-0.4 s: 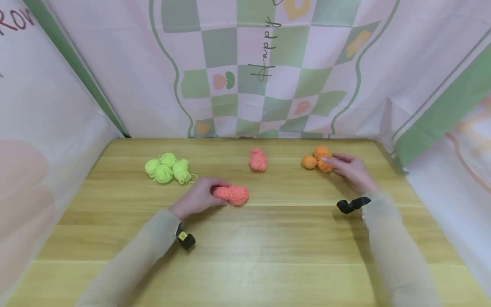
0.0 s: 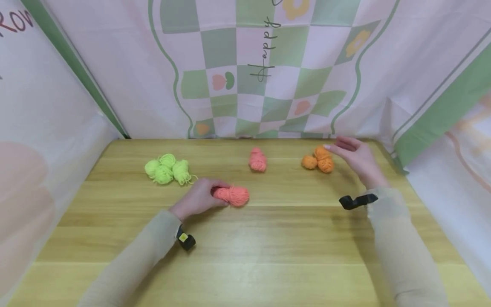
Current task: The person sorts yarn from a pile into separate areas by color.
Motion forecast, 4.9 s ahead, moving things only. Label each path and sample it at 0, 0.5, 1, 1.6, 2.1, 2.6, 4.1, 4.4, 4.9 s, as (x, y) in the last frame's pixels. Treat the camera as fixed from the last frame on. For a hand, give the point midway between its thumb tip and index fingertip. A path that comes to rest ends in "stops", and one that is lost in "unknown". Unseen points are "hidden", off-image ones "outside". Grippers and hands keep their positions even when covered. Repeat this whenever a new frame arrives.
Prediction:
small coral pink yarn bundle: (257, 160) (257, 160) (257, 160) (257, 160) (257, 160) (258, 158) (243, 146) (242, 150) (240, 152)
right hand: (344, 140) (322, 141) (296, 168) (280, 178) (269, 162) (268, 160) (258, 147) (256, 150) (260, 151)

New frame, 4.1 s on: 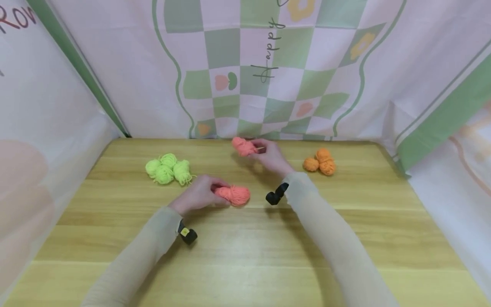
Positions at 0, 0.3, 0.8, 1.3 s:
large coral pink yarn bundle: (233, 195) (233, 196) (233, 194) (240, 171)
left hand: (241, 195) (241, 196) (242, 194) (250, 170)
right hand: (260, 148) (258, 151) (262, 153) (274, 149)

